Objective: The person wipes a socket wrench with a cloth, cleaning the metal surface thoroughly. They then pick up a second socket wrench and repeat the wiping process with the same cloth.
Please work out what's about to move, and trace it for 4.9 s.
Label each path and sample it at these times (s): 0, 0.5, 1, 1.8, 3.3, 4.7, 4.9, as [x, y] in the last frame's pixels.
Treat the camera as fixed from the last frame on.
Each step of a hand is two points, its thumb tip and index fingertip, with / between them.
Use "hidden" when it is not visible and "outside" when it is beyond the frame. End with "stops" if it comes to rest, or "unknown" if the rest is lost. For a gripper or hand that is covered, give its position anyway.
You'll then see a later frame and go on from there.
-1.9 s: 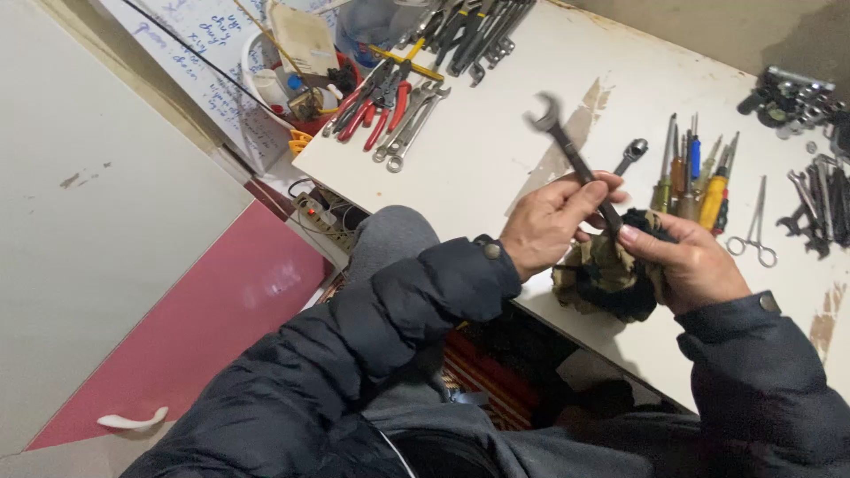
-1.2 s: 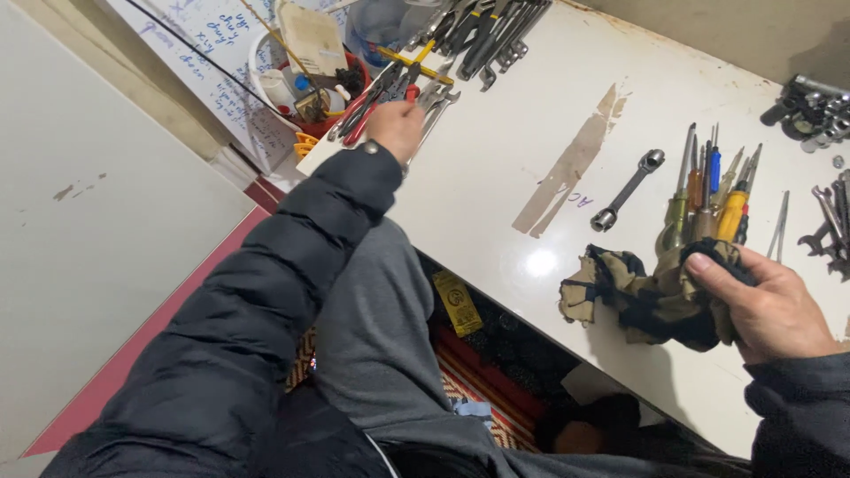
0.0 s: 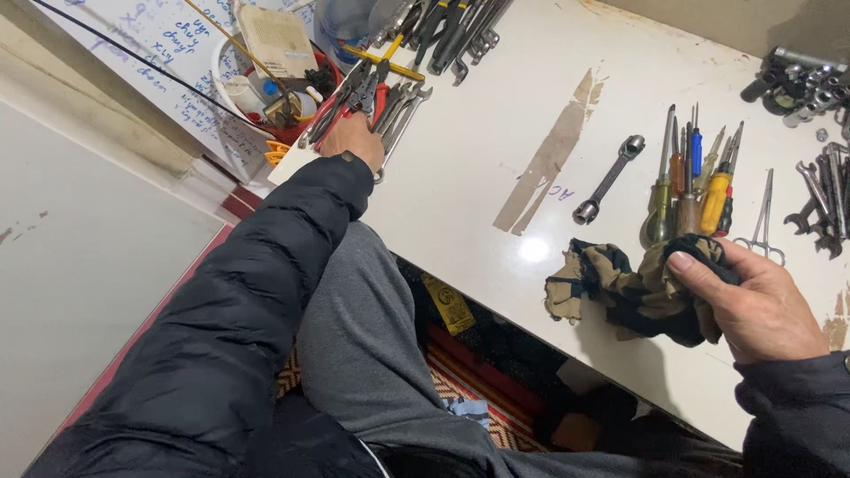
double-ended socket wrench: [610, 178] [610, 178] [610, 178] [610, 178] [606, 209] [581, 246] [602, 244]
camouflage cloth: [640, 288] [679, 286] [611, 278] [589, 288] [736, 233] [612, 228] [630, 237]
left hand: [374, 133]/[368, 132] [405, 127]/[406, 121] [541, 204]/[543, 197] [555, 205]/[542, 213] [597, 223]/[594, 234] [606, 244]/[604, 245] [607, 249]/[605, 246]
right hand: [675, 255]/[676, 270] [758, 230]/[752, 228] [609, 290]/[631, 259] [568, 317]/[589, 274] [748, 210]/[760, 206] [608, 228]/[614, 205] [649, 207]/[656, 199]

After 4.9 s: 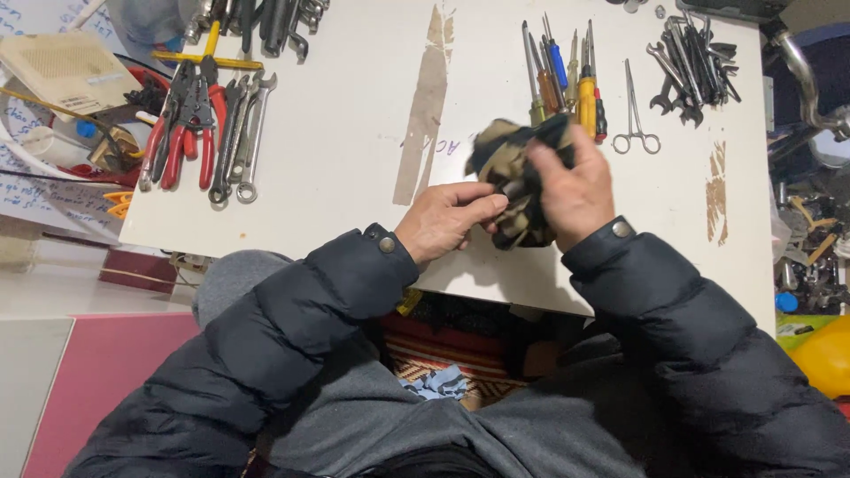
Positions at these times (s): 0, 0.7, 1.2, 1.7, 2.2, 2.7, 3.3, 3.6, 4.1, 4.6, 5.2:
double-ended socket wrench: [497, 197] [479, 193] [473, 199] [468, 202] [486, 198] [477, 197] [484, 202] [473, 214] [475, 214] [478, 191] [467, 191]
camouflage cloth: [521, 179] [527, 187] [503, 189] [497, 188] [530, 184] [510, 201] [511, 193] [520, 177] [525, 187] stops
left hand: [504, 199]/[503, 194] [495, 199]/[492, 178] [500, 200]/[490, 184] [494, 205]/[489, 208] [499, 205]/[492, 183] [485, 202]/[488, 207] [500, 202]/[499, 177] [497, 176]/[503, 172] [500, 176]/[509, 177] [500, 182]/[499, 163] [499, 190]/[492, 154]
right hand: [528, 143]/[532, 133] [521, 155]/[522, 145] [506, 185]/[501, 158] [498, 201]/[495, 173] [542, 140]/[542, 133] [502, 181]/[509, 163] [518, 173]/[516, 155] [531, 155]/[533, 136] [535, 153]/[539, 134] [547, 136]/[547, 133] [524, 157]/[546, 116]

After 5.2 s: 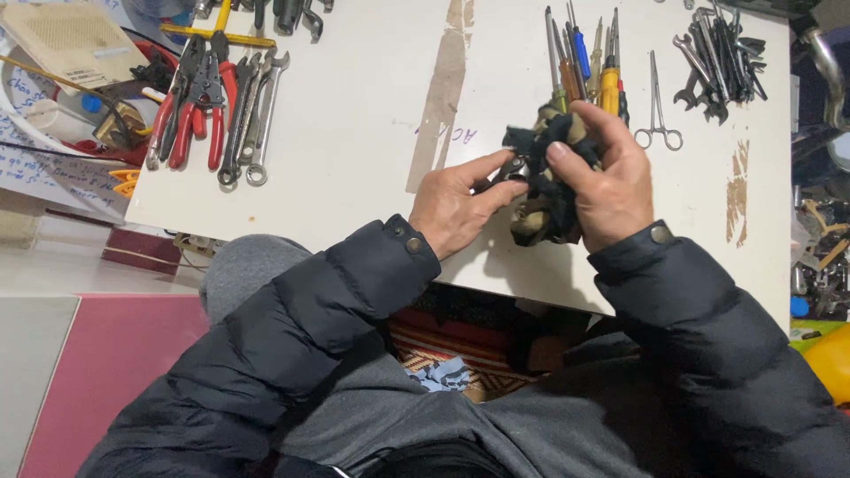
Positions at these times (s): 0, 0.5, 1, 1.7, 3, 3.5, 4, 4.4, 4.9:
double-ended socket wrench: [489, 181] [491, 182] [498, 186] [490, 173] [492, 207] [489, 182] [497, 205] [461, 156] [441, 145]
camouflage cloth: [546, 177] [537, 186] [540, 187] [539, 174] [542, 194] [528, 172] [550, 172] [571, 163] [509, 170]
left hand: [520, 181]/[514, 143] [513, 186]/[507, 155] [523, 192]/[518, 158] [517, 176]/[505, 149] [519, 171]/[524, 195] [535, 186]/[521, 191] [530, 230]/[513, 212] [501, 157]/[498, 167] [485, 125]/[488, 124]
right hand: [549, 147]/[574, 106] [541, 158]/[549, 145] [545, 152]/[549, 143] [547, 144]/[550, 130] [551, 162]/[558, 147] [540, 148]/[533, 138] [613, 121]/[590, 109] [655, 135]/[632, 141] [535, 208]/[558, 205]

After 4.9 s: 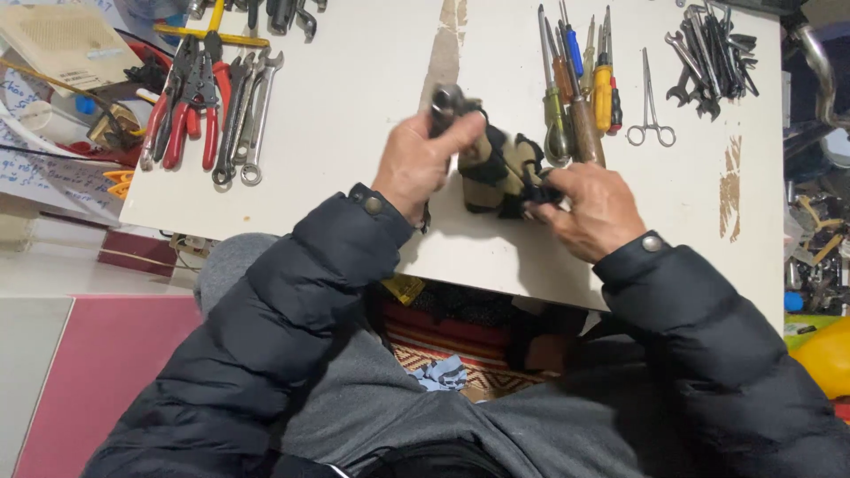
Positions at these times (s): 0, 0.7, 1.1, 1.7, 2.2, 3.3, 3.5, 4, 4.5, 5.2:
double-ended socket wrench: [434, 143] [411, 129] [401, 127] [353, 109] [364, 112] [332, 96] [344, 106] [442, 163] [491, 144] [508, 140]
camouflage cloth: [502, 167] [574, 143] [500, 185] [506, 164] [481, 172] [509, 174] [518, 181] [519, 133] [562, 146] [547, 151]
left hand: [477, 123]/[480, 122] [446, 79]/[449, 87] [430, 73]/[423, 99] [357, 48]/[359, 61] [378, 49]/[377, 65] [365, 26]/[354, 47] [380, 51]/[377, 69] [476, 124]/[483, 146] [515, 143]/[522, 115] [532, 153]/[538, 130]
right hand: [529, 205]/[552, 203] [650, 107]/[666, 122] [529, 214]/[526, 179] [635, 168]/[619, 149] [521, 188]/[535, 154] [559, 211]/[572, 147] [569, 192]/[584, 206] [544, 134]/[545, 126] [604, 68]/[601, 59] [578, 85]/[574, 78]

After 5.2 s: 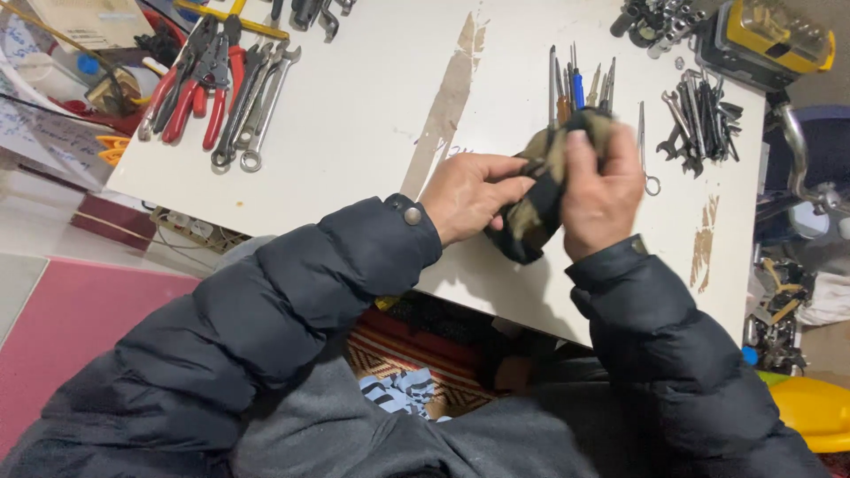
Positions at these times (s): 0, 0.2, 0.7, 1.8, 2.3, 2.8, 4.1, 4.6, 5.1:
double-ended socket wrench: [507, 170] [511, 170] hidden hidden hidden hidden [473, 212] [484, 199] [485, 201]
camouflage cloth: [542, 186] [564, 175] [530, 211] [510, 213] [510, 215] [510, 217] [507, 207] [505, 216] [505, 218]
left hand: [528, 185]/[536, 165] [521, 172]/[522, 154] [518, 206]/[524, 183] [495, 190]/[510, 167] [498, 199]/[511, 177] [505, 204]/[515, 188] [506, 186]/[523, 165] [504, 185]/[513, 154] [505, 191]/[512, 152]
right hand: [578, 131]/[575, 124] [607, 136]/[609, 138] [560, 164]/[547, 154] [531, 169]/[528, 158] [529, 167]/[525, 154] [533, 168]/[529, 157] [524, 162]/[522, 142] [524, 173]/[520, 153] [518, 170]/[515, 155]

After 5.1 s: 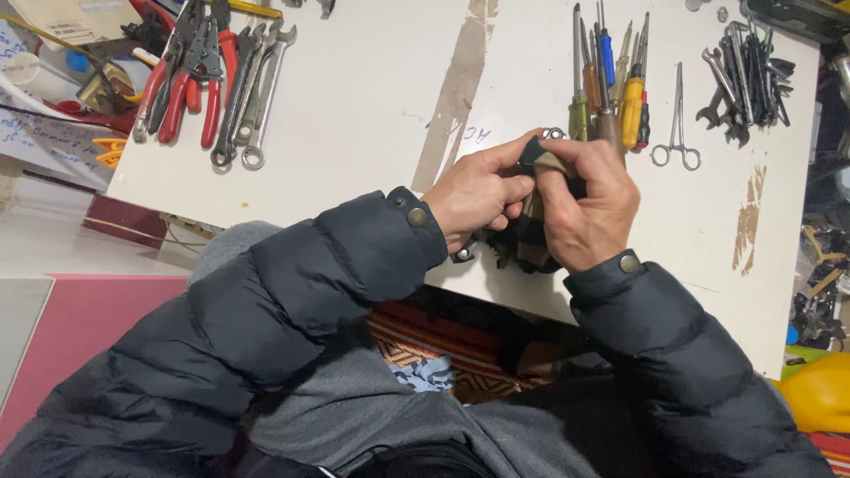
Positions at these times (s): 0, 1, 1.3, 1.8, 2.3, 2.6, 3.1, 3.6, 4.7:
camouflage cloth: [533, 212] [543, 207] [536, 213] [534, 217] [562, 189] [558, 197] [553, 197] [566, 199] [561, 207]
left hand: [531, 180]/[537, 135] [542, 187]/[549, 133] [533, 184]/[542, 134] [531, 187]/[538, 135] [538, 183]/[548, 128] [542, 196]/[552, 143] [543, 194]/[550, 140] [545, 194]/[563, 133] [546, 197]/[550, 149]
right hand: [546, 158]/[543, 142] [580, 139]/[565, 126] [554, 156]/[546, 140] [554, 161]/[540, 149] [599, 132]/[601, 104] [590, 137]/[584, 124] [579, 147]/[576, 127] [582, 156]/[584, 141] [568, 173]/[560, 141]

